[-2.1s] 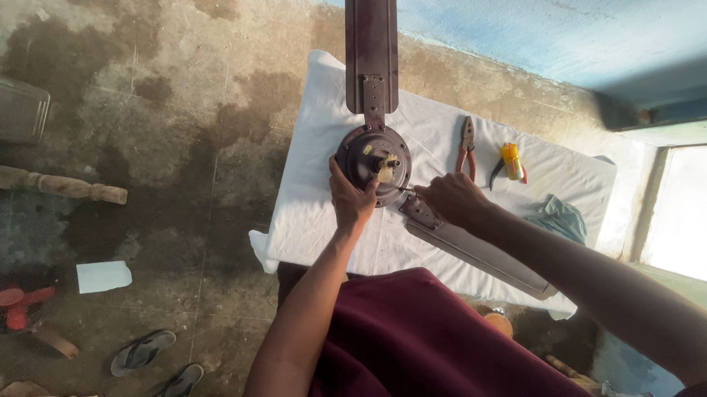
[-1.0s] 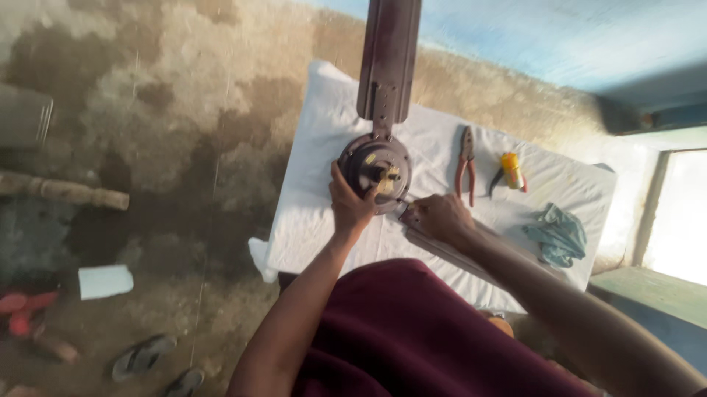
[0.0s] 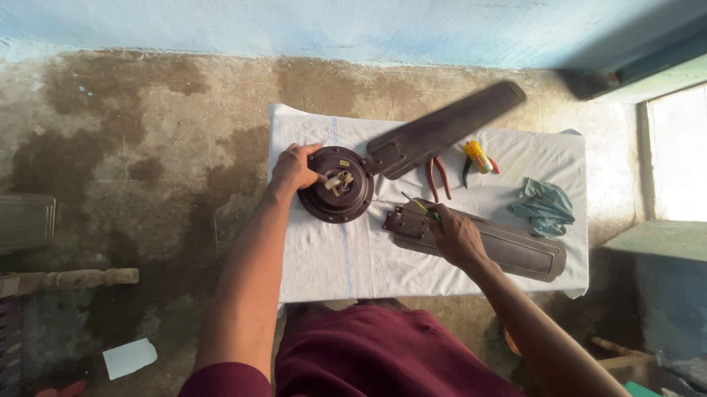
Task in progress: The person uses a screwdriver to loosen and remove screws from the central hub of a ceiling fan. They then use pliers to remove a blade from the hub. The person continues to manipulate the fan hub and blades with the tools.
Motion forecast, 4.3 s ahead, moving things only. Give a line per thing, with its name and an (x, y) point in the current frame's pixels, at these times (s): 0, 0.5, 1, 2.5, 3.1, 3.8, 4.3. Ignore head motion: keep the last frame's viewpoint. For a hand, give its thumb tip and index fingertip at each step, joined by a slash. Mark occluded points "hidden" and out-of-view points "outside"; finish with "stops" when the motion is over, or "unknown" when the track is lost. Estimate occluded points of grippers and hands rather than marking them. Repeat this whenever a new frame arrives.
green and yellow screwdriver: (424, 208) (445, 205) (406, 197) (379, 180) (379, 182) (374, 184) (374, 187)
left hand: (324, 183)/(318, 145) (320, 164)/(298, 155) (320, 154)/(300, 156) (321, 154)/(301, 165) stops
right hand: (429, 220)/(430, 210) (447, 215)/(451, 205) (409, 202)/(411, 195) (377, 179)/(385, 180) (377, 181)/(378, 182) (380, 185)/(377, 189) (394, 196)/(379, 187)

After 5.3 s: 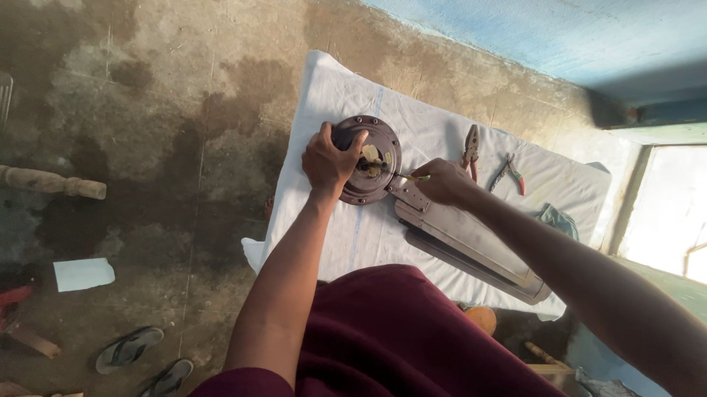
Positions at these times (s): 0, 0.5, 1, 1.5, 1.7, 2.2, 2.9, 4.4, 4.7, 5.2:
green and yellow screwdriver: (415, 179) (407, 178) (407, 179) (414, 177) (417, 181) (416, 181) (421, 189) (435, 163) stops
large red-handled pliers: (471, 152) (471, 152) (471, 152) (471, 152) (471, 152) (471, 152) (471, 152) (475, 155) (464, 167) (434, 200)
right hand: (422, 184)/(409, 177) (422, 192)/(407, 184) (428, 196)/(420, 183) (424, 182)/(416, 177) (425, 190)/(412, 179) (422, 182)/(416, 182) (428, 193)/(428, 187) (479, 179)/(480, 173) (472, 194)/(459, 177) (449, 205)/(433, 206)

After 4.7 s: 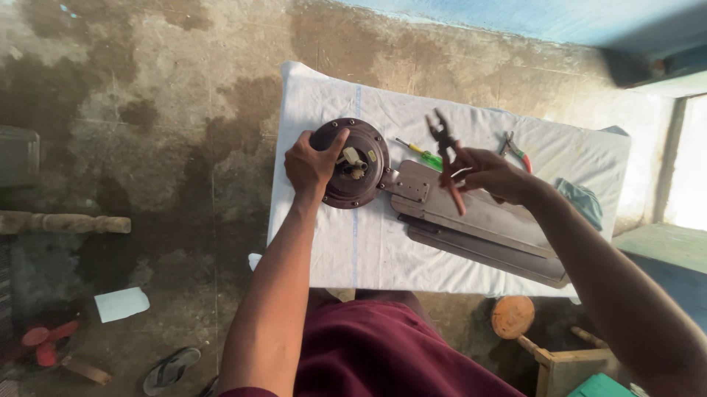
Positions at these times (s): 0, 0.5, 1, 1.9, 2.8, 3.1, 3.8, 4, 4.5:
large red-handled pliers: (447, 157) (421, 194) (420, 189) (419, 183) (421, 181) (407, 180) (433, 208) (425, 209) (408, 213)
right hand: (462, 183)/(446, 167) (438, 197)/(423, 199) (443, 185)/(427, 193) (429, 176)/(421, 188) (428, 185)/(430, 195) (444, 189)/(445, 183) (437, 199)/(436, 212) (434, 212)/(423, 212) (416, 230)/(399, 220)

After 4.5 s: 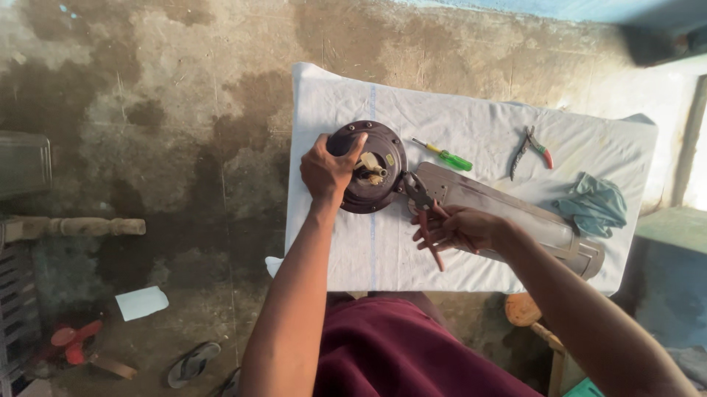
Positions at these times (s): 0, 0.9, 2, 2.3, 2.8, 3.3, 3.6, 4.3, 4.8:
green and yellow screwdriver: (444, 156) (444, 156) (444, 156) (444, 156) (443, 142) (432, 179) (426, 176) (417, 173) (422, 179)
large red-handled pliers: (425, 215) (418, 211) (478, 158) (489, 148) stops
right hand: (434, 231)/(415, 220) (420, 232)/(403, 216) (483, 181)/(495, 163) (488, 176)/(507, 153) (448, 147)/(450, 148) (436, 185)/(434, 178) (427, 181)/(427, 174) (422, 175)/(411, 173) (418, 183)/(407, 177)

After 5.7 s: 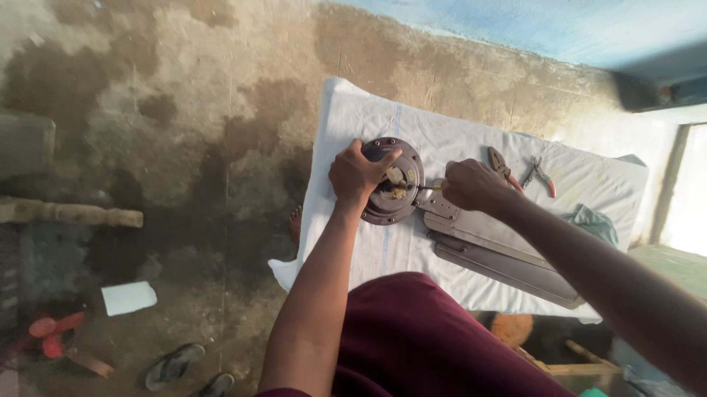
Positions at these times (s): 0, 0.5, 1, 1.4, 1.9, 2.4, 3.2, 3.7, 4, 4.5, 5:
left hand: (399, 152)/(365, 158) (380, 152)/(352, 153) stops

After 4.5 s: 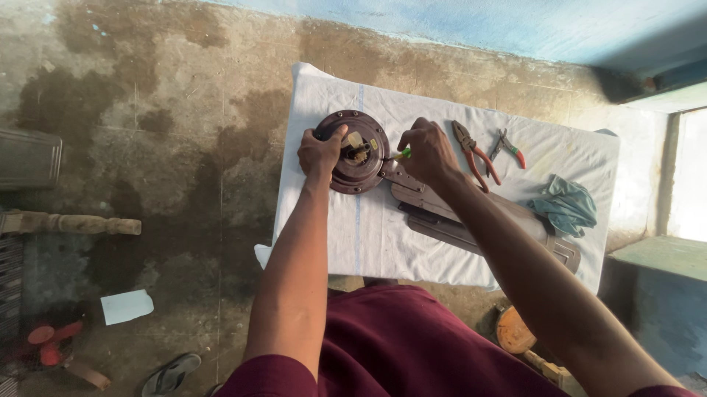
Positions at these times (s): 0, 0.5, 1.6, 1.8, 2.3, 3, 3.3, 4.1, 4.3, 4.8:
green and yellow screwdriver: (402, 156) (404, 158) (403, 157) (404, 155) (401, 158) (403, 160) (408, 157) (403, 173) stops
right hand: (397, 156)/(404, 147) (400, 158)/(408, 145) (400, 151)/(418, 152) (405, 152)/(405, 151) (401, 157)/(403, 148) (403, 151)/(418, 158) (411, 156)/(412, 149) (412, 158)/(421, 166) (407, 164)/(418, 174) (409, 180)/(401, 173)

